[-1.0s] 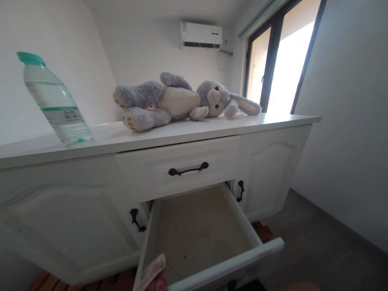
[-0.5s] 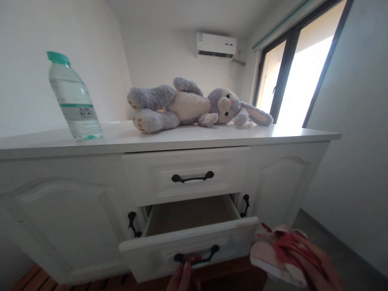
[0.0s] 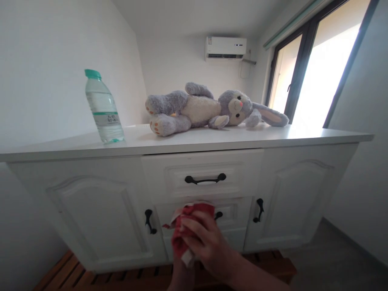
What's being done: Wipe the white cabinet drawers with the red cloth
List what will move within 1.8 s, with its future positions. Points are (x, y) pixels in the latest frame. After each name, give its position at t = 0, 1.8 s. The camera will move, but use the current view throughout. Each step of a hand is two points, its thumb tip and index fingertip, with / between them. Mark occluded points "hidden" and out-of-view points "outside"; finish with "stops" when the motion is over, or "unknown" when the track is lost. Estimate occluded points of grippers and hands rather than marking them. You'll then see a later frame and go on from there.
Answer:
red cloth with pale trim: (189, 228) (167, 213)
left hand: (179, 230)/(188, 227) (170, 237)/(165, 218)
right hand: (186, 241)/(181, 233) (170, 221)/(168, 215)

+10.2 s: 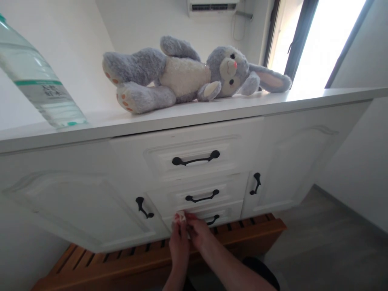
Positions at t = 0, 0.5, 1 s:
red cloth with pale trim: (181, 221) (237, 216) (180, 233)
left hand: (184, 220)/(185, 218) (240, 214)/(241, 217) (186, 231)/(189, 236)

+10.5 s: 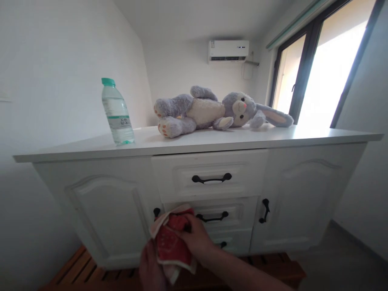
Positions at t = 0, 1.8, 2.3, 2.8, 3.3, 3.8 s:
red cloth with pale trim: (173, 240) (170, 211) (225, 230) (188, 218) (239, 209) (216, 228)
left hand: (154, 239)/(159, 236) (172, 229)/(167, 214) (225, 245)/(223, 226) (190, 238)/(183, 219) (236, 220)/(238, 206) (213, 248)/(214, 227)
right hand: (175, 232)/(175, 220) (179, 219)/(176, 211) (229, 229)/(225, 225) (194, 225)/(189, 218) (242, 212)/(236, 208) (221, 231)/(218, 226)

